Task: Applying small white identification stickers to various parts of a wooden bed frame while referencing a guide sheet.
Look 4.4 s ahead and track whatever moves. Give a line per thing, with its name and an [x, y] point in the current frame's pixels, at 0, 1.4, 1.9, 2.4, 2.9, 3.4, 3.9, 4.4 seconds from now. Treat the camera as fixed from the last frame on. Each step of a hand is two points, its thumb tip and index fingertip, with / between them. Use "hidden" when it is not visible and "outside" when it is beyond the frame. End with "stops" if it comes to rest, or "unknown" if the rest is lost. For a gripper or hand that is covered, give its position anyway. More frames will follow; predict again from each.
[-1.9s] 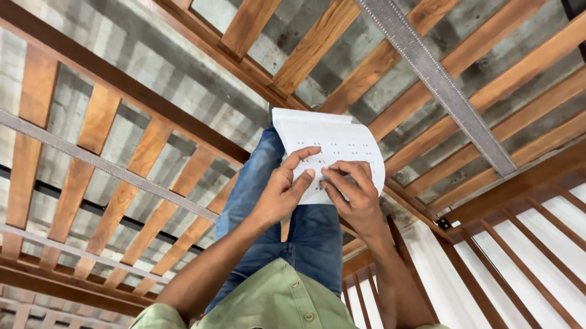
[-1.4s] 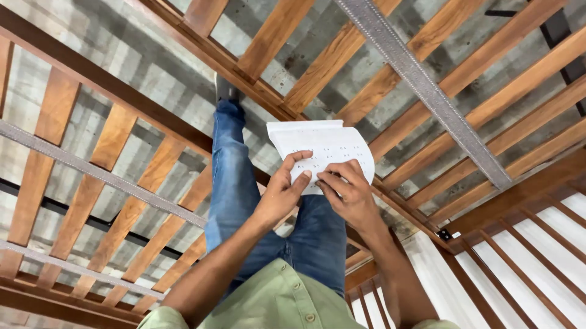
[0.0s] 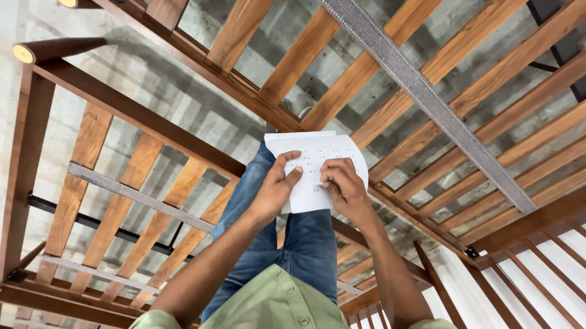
white sheet of printed labels: [315, 166] [206, 126] [206, 112] [206, 105] [205, 101] [205, 99] stops
small white B6 sticker: hidden outside outside outside outside outside outside [115, 1]
left hand: [301, 169]/[302, 156] [195, 120]/[202, 123] [195, 110]/[203, 112] [194, 105]/[202, 106] [193, 105]/[201, 106] [192, 103]/[201, 104] stops
right hand: [319, 183]/[323, 178] [143, 1]/[145, 4] [126, 6]/[126, 3] [126, 12]/[133, 3] [127, 16]/[136, 1] [128, 16]/[136, 0] [125, 14]/outside [130, 19]/outside

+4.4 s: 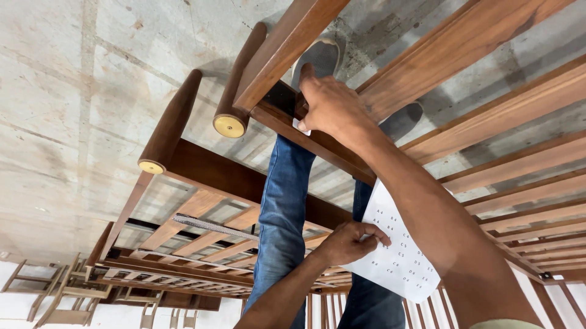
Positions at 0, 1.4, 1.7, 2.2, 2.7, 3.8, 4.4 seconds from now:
white sheet of printed labels: [394, 238] [411, 224] [411, 223] [411, 221] [412, 221] [516, 170] [487, 118]
left hand: [375, 241]/[387, 243] [378, 242]/[383, 238] [379, 242]/[386, 234] [379, 240]/[384, 230] [381, 242]/[384, 233] [464, 230]/[497, 224] [434, 175]/[442, 139]
right hand: [302, 128]/[309, 69] [312, 152]/[316, 107] [318, 156]/[318, 104] [299, 161]/[307, 104] [308, 163]/[317, 109] [552, 226]/[575, 193] [494, 174]/[530, 153]

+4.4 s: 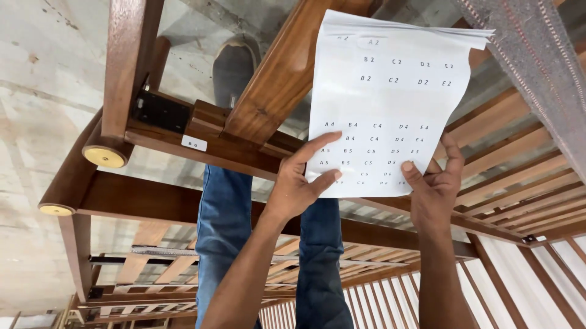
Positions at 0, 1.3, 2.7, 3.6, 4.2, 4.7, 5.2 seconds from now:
white sheet of printed labels: [385, 108] [388, 101] [391, 98] [375, 120] [370, 151] stops
small white sticker: hidden hidden hidden [277, 125] [151, 74] [138, 76] [138, 78]
left hand: [341, 175]/[340, 138] [342, 186]/[355, 138] [356, 158]/[359, 123] [337, 182]/[338, 162] [349, 193]/[355, 172] stops
right hand: [407, 162]/[440, 134] [348, 189]/[349, 175] [360, 174]/[364, 170] [275, 142]/[283, 131] [147, 83]/[150, 76] [139, 88]/[138, 78] [135, 88]/[136, 78]

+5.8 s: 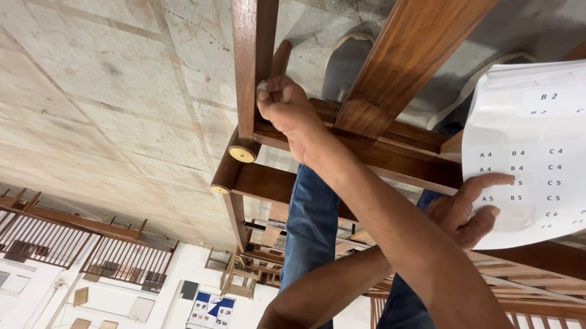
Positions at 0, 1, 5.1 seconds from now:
white sheet of printed labels: [535, 154] [561, 156] hidden
left hand: [492, 212]/[500, 181] [489, 228]/[502, 193] unknown
right hand: [256, 102]/[259, 88] [265, 153]/[272, 87] unknown

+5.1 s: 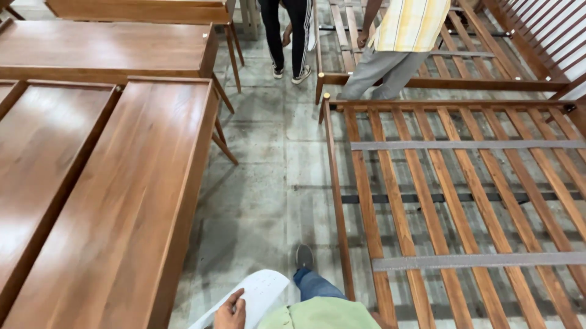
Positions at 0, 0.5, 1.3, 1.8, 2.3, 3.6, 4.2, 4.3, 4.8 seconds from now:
white sheet of printed labels: [249, 297] [273, 197] [276, 72] [260, 97] [263, 58] [304, 3] outside outside outside
left hand: [240, 299]/[240, 289] [258, 199]/[260, 194] [267, 72]/[271, 71] [244, 96]/[249, 97] [256, 54]/[260, 54] outside/[304, 1] outside outside outside

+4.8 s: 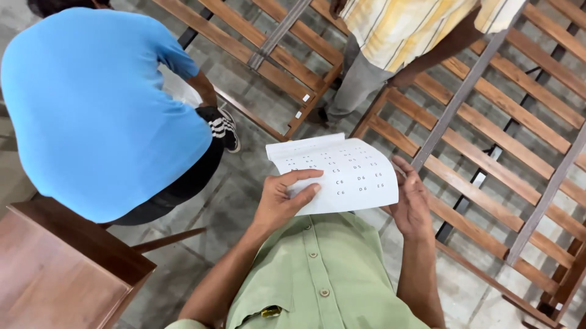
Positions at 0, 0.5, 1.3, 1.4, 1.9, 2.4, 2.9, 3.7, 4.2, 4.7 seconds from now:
white sheet of printed labels: [337, 174] [353, 167] [350, 176] [351, 174] [347, 189] [357, 179] [354, 188] [346, 191] stops
left hand: [316, 188]/[319, 175] [336, 192]/[287, 140] [361, 188]/[356, 179] [363, 190]/[358, 179] [364, 196]/[360, 187] [366, 194]/[364, 183] [367, 196]/[367, 185] [352, 189]/[359, 184] [357, 193]/[359, 188] [349, 192]/[354, 190]
right hand: [414, 175]/[395, 160] [401, 164]/[410, 142] [380, 181]/[384, 165] [377, 184]/[379, 167] [376, 188]/[378, 177] [384, 186]/[389, 180] [380, 191]/[381, 182] [374, 194]/[375, 190] [373, 193]/[372, 186] [384, 191]/[384, 186]

